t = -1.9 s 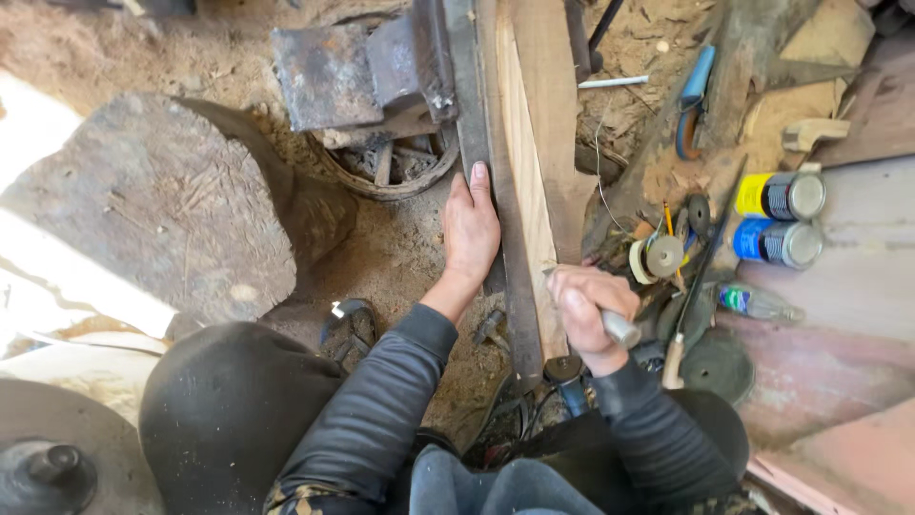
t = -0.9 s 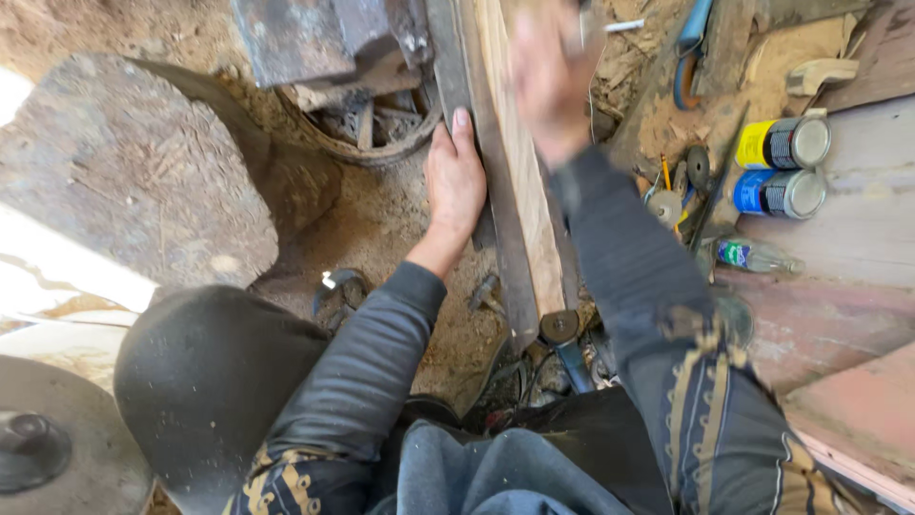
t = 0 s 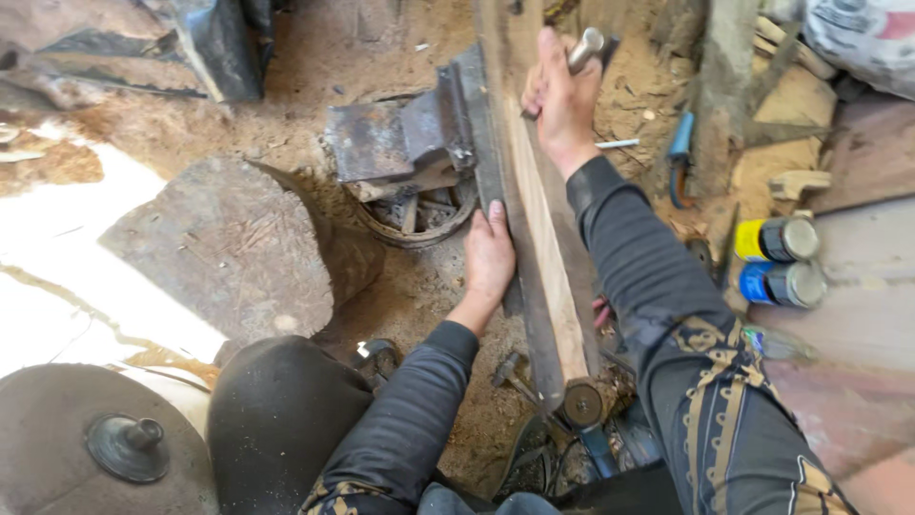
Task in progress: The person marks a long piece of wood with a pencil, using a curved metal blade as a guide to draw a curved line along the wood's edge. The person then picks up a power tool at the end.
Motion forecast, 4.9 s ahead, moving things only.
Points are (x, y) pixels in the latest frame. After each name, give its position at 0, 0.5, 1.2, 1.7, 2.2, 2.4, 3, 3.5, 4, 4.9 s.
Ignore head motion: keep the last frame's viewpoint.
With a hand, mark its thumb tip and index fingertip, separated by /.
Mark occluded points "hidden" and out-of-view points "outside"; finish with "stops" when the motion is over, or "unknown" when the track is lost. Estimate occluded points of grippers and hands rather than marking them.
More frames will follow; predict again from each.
metal-handled chisel: (569, 66) (535, 86) (525, 153) (543, 198) (701, 395) (673, 352) (671, 329) stops
yellow pencil: (673, 264) (673, 264) (673, 264) (673, 264) (673, 264) (673, 264) (673, 264) (673, 264) (686, 291) (617, 378)
left hand: (495, 203)/(494, 214) (498, 209)/(497, 217) (487, 209)/(488, 214) (487, 205)/(488, 216) (482, 209)/(476, 207) (475, 265)/(489, 269) (528, 328)/(537, 345) (501, 317)/(518, 325) (455, 290)/(464, 292) (611, 428)/(598, 449)
right hand: (549, 32)/(555, 71) (500, 72)/(515, 105) (499, 156)/(515, 175) (517, 201)/(527, 218) (670, 389)/(677, 413) (658, 351)/(660, 359) (688, 335)/(694, 336) (697, 301)/(708, 289) (690, 296)/(691, 296) (632, 376)/(606, 365)

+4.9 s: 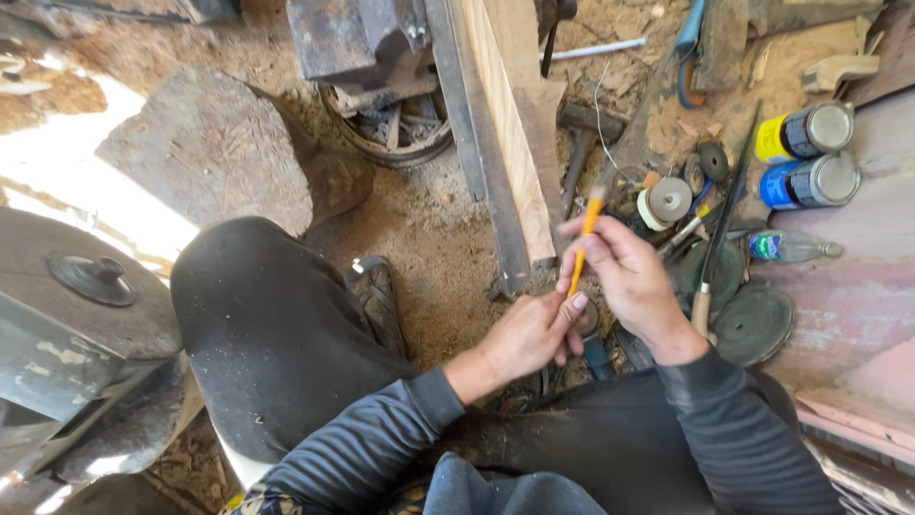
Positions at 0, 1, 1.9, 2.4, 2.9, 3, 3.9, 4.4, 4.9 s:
yellow pencil: (583, 243) (633, 279) (604, 255) (627, 251) (592, 239) (592, 238) (593, 244) (594, 260) (586, 276)
left hand: (578, 294)/(570, 322) (492, 220)/(512, 230) stops
right hand: (593, 234)/(570, 229) (586, 255)/(576, 260) (559, 255)/(551, 235) (580, 231)/(571, 226) (549, 234)/(554, 232) (548, 233)/(553, 232) (546, 242)/(554, 243) (546, 259)/(553, 259) (542, 276)/(547, 276)

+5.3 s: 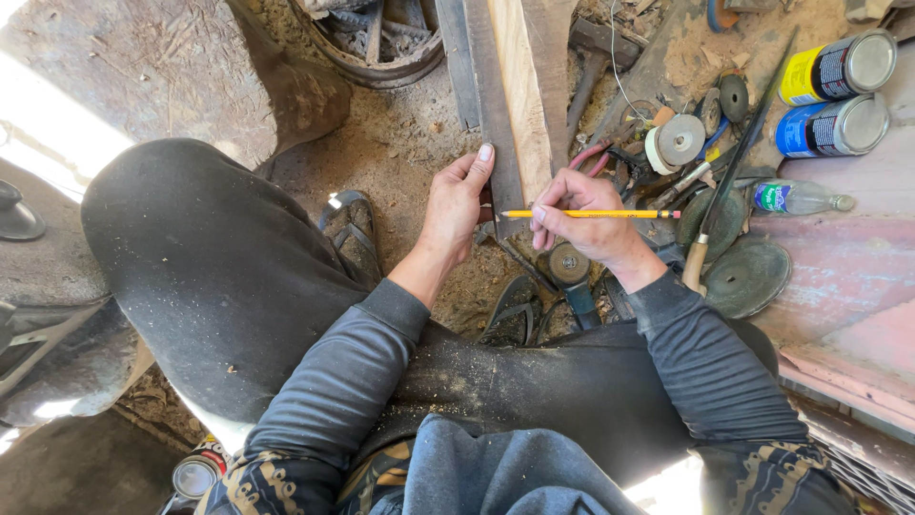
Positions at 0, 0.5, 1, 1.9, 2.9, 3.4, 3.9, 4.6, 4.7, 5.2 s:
yellow pencil: (592, 213) (592, 222) (590, 229) (598, 213) (601, 191) (599, 197) (634, 165) (581, 148) (578, 163) (605, 149)
left hand: (486, 148)/(507, 163) (486, 148)/(508, 163) (486, 149)/(507, 163) (485, 148)/(508, 164) (486, 148)/(509, 163) (485, 148)/(509, 165) (490, 147)/(473, 135) (508, 161)/(507, 169) (517, 168)/(512, 175) (470, 143)/(474, 147)
right hand: (540, 210)/(547, 213) (541, 220)/(547, 222) (539, 225)/(545, 226) (546, 206)/(552, 208) (552, 182)/(556, 185) (548, 193)/(555, 197) (583, 155)/(587, 150) (673, 134)/(670, 89) (596, 167)/(613, 128) (539, 169)/(537, 157)

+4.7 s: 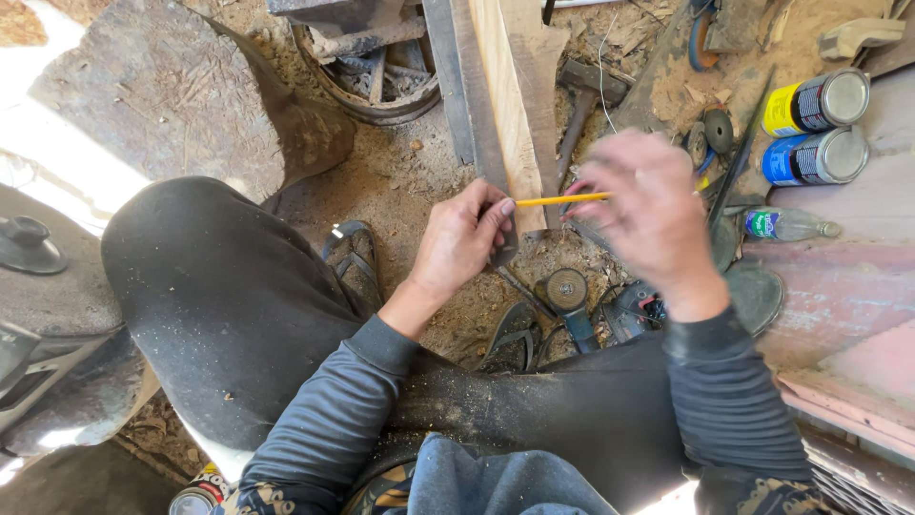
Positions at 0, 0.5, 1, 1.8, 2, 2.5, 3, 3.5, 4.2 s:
yellow pencil: (565, 199) (590, 186) (580, 173) (584, 171) (583, 167) (582, 138) (576, 140) (553, 244) (539, 276)
long curved machete with wooden handle: (743, 150) (743, 150) (743, 150) (743, 150) (743, 150) (743, 150) (743, 150) (743, 150) (797, 189)
left hand: (508, 203)/(504, 210) (465, 179)/(469, 183) (475, 184)/(477, 190) (476, 182)/(485, 184) (477, 184)/(493, 189) (482, 185)/(496, 193) (508, 192)/(489, 161) (571, 259)/(593, 279) (577, 253)/(590, 245)
right hand: (582, 203)/(595, 167) (529, 204)/(527, 193) (524, 205)/(517, 196) (525, 201)/(519, 192) (525, 202)/(519, 191) (521, 177)/(517, 167) (569, 152)/(569, 140) (593, 237)/(578, 232) (695, 208)/(717, 221)

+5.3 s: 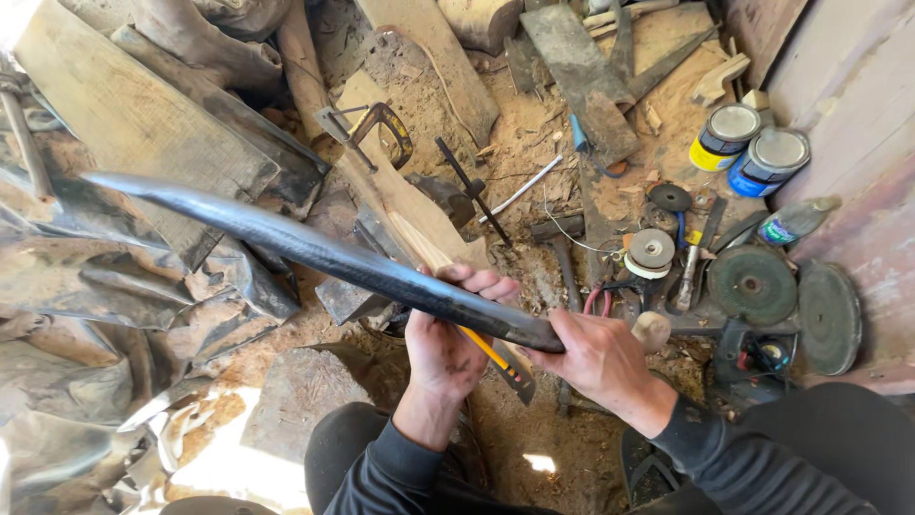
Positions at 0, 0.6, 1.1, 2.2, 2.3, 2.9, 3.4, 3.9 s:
yellow pencil: (476, 340) (462, 338) (510, 326) (446, 388) (448, 389) (435, 391) (455, 380) (482, 386)
long curved machete with wooden handle: (365, 267) (341, 281) (328, 332) (338, 336) (344, 336) (365, 336) (330, 353) (344, 376)
left hand: (421, 275)/(465, 272) (421, 287)/(448, 285) (507, 344)/(509, 314) (392, 332)/(435, 303) (394, 335)/(436, 309) (398, 337)/(396, 311) (442, 338)/(441, 298) (481, 375)/(485, 353)
right hand: (525, 350)/(557, 337) (516, 347)/(549, 334) (519, 371)/(568, 340) (524, 367)/(569, 340) (521, 367)/(564, 340) (509, 353)/(529, 330) (505, 383)/(524, 357) (495, 393)/(525, 354)

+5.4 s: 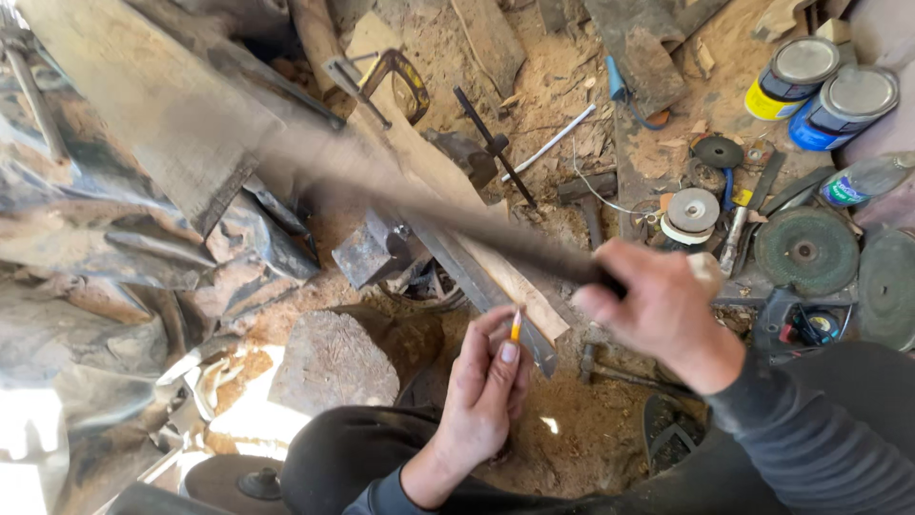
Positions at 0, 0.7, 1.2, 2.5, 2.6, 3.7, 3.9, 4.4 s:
yellow pencil: (515, 340) (510, 370) hidden (505, 391) (503, 391) (508, 387) (509, 372) (506, 401)
long curved machete with wooden handle: (443, 215) (339, 381) (357, 335) (343, 376) (340, 376) (343, 379) (363, 342) (343, 377)
left hand: (513, 351)/(523, 325) (510, 356)/(516, 330) (519, 354)/(524, 312) (509, 363)/(513, 317) (508, 359)/(510, 311) (507, 365)/(506, 316) (512, 372)/(510, 321) (506, 368)/(513, 321)
right hand: (577, 292)/(604, 280) (527, 383)/(557, 334) (551, 356)/(583, 322) (523, 387)/(560, 338) (522, 384)/(556, 335) (531, 392)/(558, 341) (546, 349)/(577, 322) (528, 394)/(560, 343)

